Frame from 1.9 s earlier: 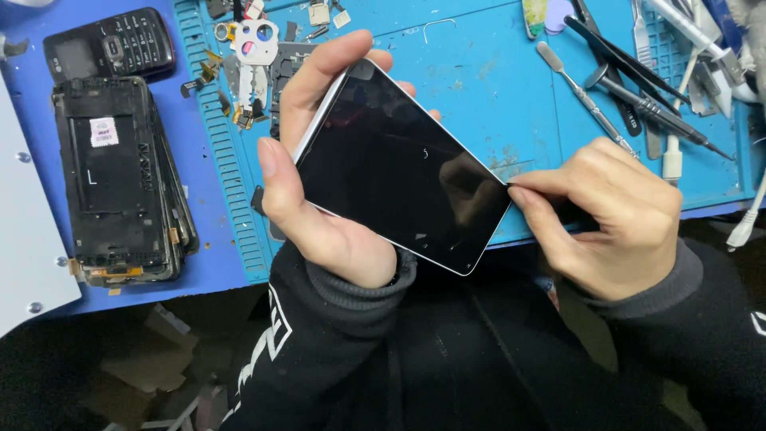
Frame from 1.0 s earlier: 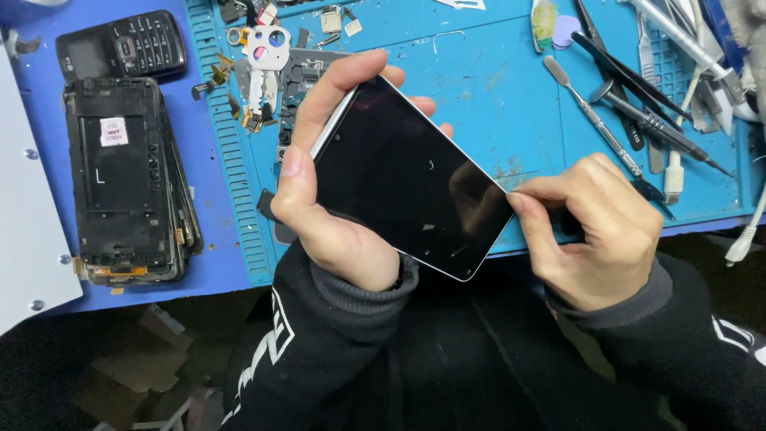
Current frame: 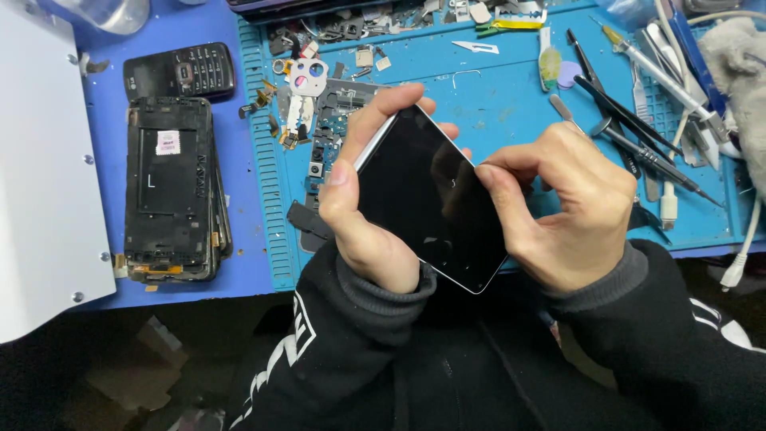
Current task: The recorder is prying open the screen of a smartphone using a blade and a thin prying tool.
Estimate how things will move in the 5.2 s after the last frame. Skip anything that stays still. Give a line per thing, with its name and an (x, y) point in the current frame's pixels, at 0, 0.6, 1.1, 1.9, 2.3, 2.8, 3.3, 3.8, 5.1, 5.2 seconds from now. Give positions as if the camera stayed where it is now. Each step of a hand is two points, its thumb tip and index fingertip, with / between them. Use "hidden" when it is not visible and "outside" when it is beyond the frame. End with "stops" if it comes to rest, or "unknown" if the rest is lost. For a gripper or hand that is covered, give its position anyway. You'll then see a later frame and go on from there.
white-framed smartphone: (429, 198) (433, 213) (433, 226) (439, 240) (446, 233) (448, 236) (448, 235) (442, 241) (431, 221) (436, 221)
left hand: (339, 157)/(416, 104) (346, 179)/(425, 109) (342, 182)/(422, 102) (339, 189)/(433, 107) (337, 184)/(425, 101) (336, 184)/(432, 102) (334, 184)/(427, 104) (330, 187)/(426, 108) (338, 232)/(446, 116) (341, 232)/(451, 118)
right hand: (490, 167)/(497, 167) (463, 128)/(471, 127) (455, 124)/(460, 118) (473, 139)/(479, 130) (500, 176)/(507, 167) (525, 207)/(531, 198) (536, 225)/(542, 216) (536, 233)/(541, 223) (523, 226)/(526, 217) (529, 228)/(535, 219)

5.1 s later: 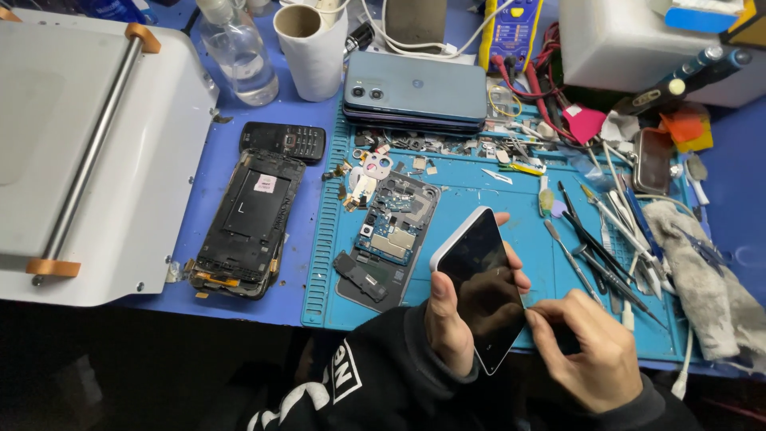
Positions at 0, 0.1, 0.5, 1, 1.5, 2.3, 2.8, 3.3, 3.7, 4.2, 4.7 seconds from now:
white-framed smartphone: (481, 286) (483, 288) (493, 276) (483, 275) (498, 269) (490, 276) (492, 273) (486, 274) (489, 272) (486, 286) (488, 274)
thin black prying tool: hidden hidden (637, 322) (637, 322) (616, 328) (588, 267) (556, 255) (549, 265) (551, 271) (545, 272) (542, 280)
left hand: (426, 274)/(492, 220) (426, 276)/(495, 222) (438, 281)/(491, 217) (425, 265)/(480, 216) (456, 259)/(489, 220) (437, 264)/(479, 224) (440, 259)/(476, 227) (428, 280)/(481, 239) (437, 272)/(487, 240) (453, 258)/(492, 234) (446, 274)/(489, 245)
right hand: (534, 317)/(537, 309) (538, 320)/(544, 312) (555, 322)/(562, 312) (573, 282)/(593, 241) (614, 344)/(612, 310) (583, 273)/(588, 260) (547, 260)/(550, 227) (526, 260)/(533, 257) (529, 267)/(537, 267) (527, 270)/(536, 269) (522, 277)/(530, 269)

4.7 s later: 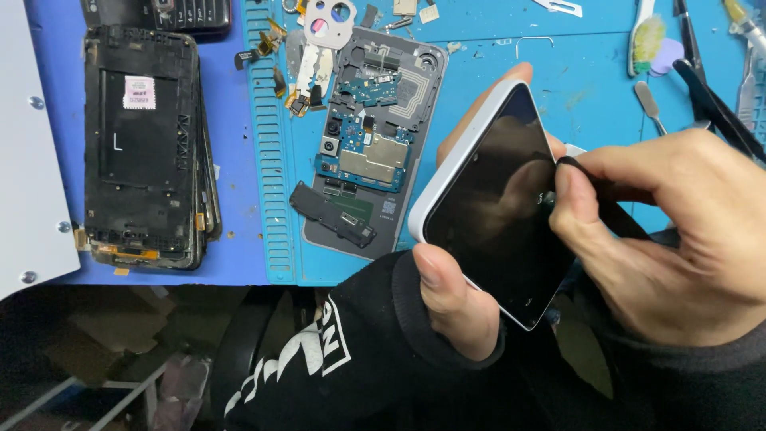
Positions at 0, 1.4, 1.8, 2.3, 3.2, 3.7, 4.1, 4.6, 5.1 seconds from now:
white-framed smartphone: (499, 204) (487, 219) (486, 226) (489, 227) (492, 226) (498, 213) (502, 220) (505, 215) (479, 200)
thin black prying tool: (608, 204) (589, 217) (589, 216) (592, 209) (605, 193) (611, 218) (621, 232) (628, 251) (690, 243)
left hand: (408, 235)/(510, 125) (418, 282)/(526, 151) (426, 296)/(525, 125) (417, 295)/(512, 118) (432, 295)/(515, 112) (421, 274)/(519, 134) (418, 280)/(527, 126) (416, 281)/(532, 138) (316, 161)/(458, 80)
right hand: (567, 182)/(585, 169) (563, 175)/(567, 177) (559, 170)/(569, 169) (556, 159)/(567, 151) (570, 151)/(573, 135) (572, 167)/(578, 152) (581, 175)/(587, 167) (583, 203)/(594, 197) (628, 213)/(638, 208)

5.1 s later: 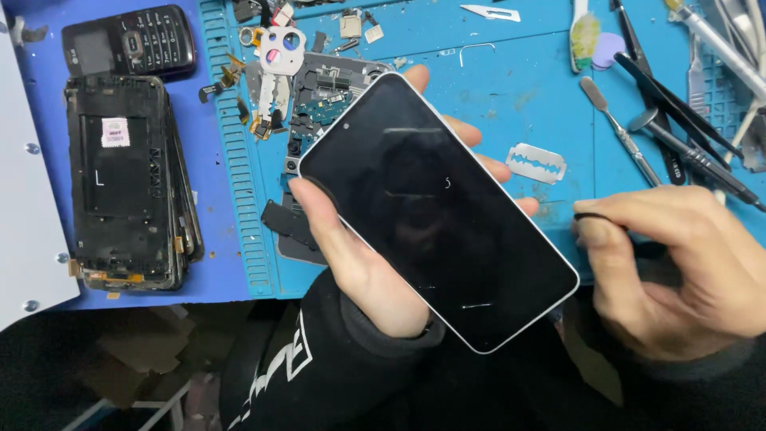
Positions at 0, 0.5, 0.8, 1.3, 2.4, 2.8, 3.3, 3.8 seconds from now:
white-framed smartphone: (437, 212) (445, 205) (443, 210) (441, 218) (419, 244) (415, 247) (393, 276) (426, 257)
thin black prying tool: (634, 243) (567, 214) (568, 216) hidden hidden hidden (559, 259) (553, 235)
left hand: (277, 186)/(409, 101) (292, 171)/(424, 111) (295, 181)/(425, 120) (297, 203)/(434, 134) (283, 226)/(411, 88) (271, 246)/(395, 98) (238, 297)/(359, 118) (278, 208)/(431, 110)
right hand: (588, 215)/(595, 210) (596, 223)/(596, 219) (587, 226)/(589, 213) (593, 234)/(591, 217) (534, 209)/(543, 195) (526, 213)/(532, 198) (512, 222)/(520, 206) (528, 225)/(541, 218)

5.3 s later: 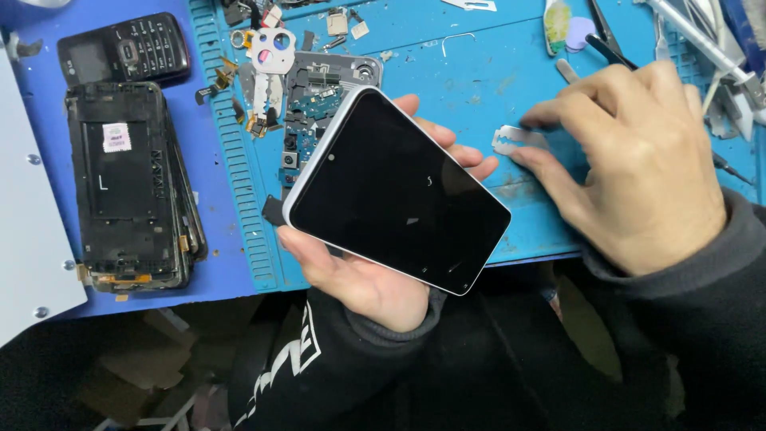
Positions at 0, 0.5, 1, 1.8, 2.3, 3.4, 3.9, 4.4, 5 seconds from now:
white-framed smartphone: (397, 192) (399, 186) (399, 203) (403, 205) (404, 207) (414, 216) (412, 226) (414, 213) (405, 256)
double-edge razor blade: (517, 140) (514, 158) (482, 170) (488, 178) (485, 183) (505, 179) (497, 171) (458, 114) (459, 176)
left hand: (270, 239)/(398, 131) (276, 231)/(402, 128) (294, 276)/(390, 140) (307, 272)/(392, 140) (312, 277)/(409, 161) (315, 287)/(436, 178) (306, 285)/(420, 154) (347, 387)/(433, 258) (297, 302)/(407, 153)
right hand: (530, 154)/(539, 124) (522, 172)/(539, 148) (490, 177)/(487, 151) (492, 185)/(493, 170) (494, 196)/(490, 179) (491, 174)/(504, 175) (477, 162)/(492, 169) (457, 120)/(467, 110) (464, 185)/(470, 171)

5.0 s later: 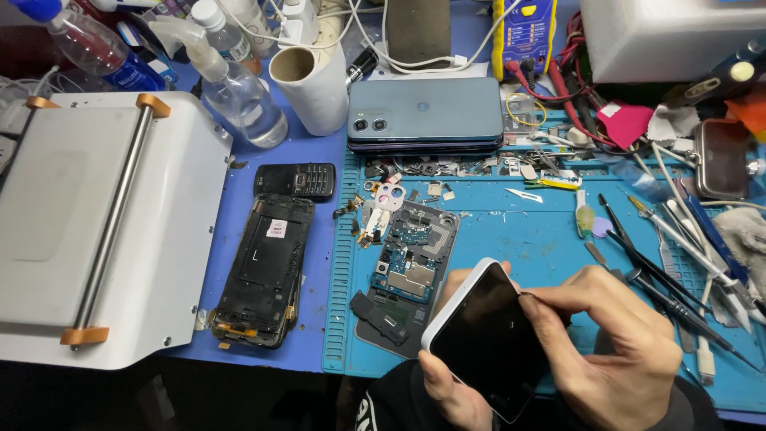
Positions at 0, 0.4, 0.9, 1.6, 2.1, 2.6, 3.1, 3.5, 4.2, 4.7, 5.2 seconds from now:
white-framed smartphone: (486, 340) (485, 334) (484, 304) (471, 293) (468, 294) (468, 291) (471, 282) (471, 285) (461, 285) stops
double-edge razor blade: (527, 295) (537, 315) (540, 312) (542, 321) (545, 328) (545, 327) (544, 330) (545, 332) (546, 329) (541, 331) (538, 330)
left hand: (411, 351)/(490, 273) (412, 353)/(494, 279) (421, 324)/(489, 262) (393, 308)/(458, 249) (392, 308)/(456, 248) (397, 297)/(463, 247) (408, 293)/(426, 234) (405, 291)/(442, 248) (378, 280)/(424, 242) (390, 277)/(436, 241) (387, 280)/(431, 237)
right hand: (532, 299)/(538, 289) (544, 318)/(548, 306) (546, 317)/(551, 306) (551, 327)/(554, 318) (554, 337)/(556, 325) (554, 335)/(554, 327) (551, 335)/(555, 328) (550, 335)/(554, 329) (551, 331)/(557, 329) (547, 333)/(552, 330) (546, 333)/(550, 330)

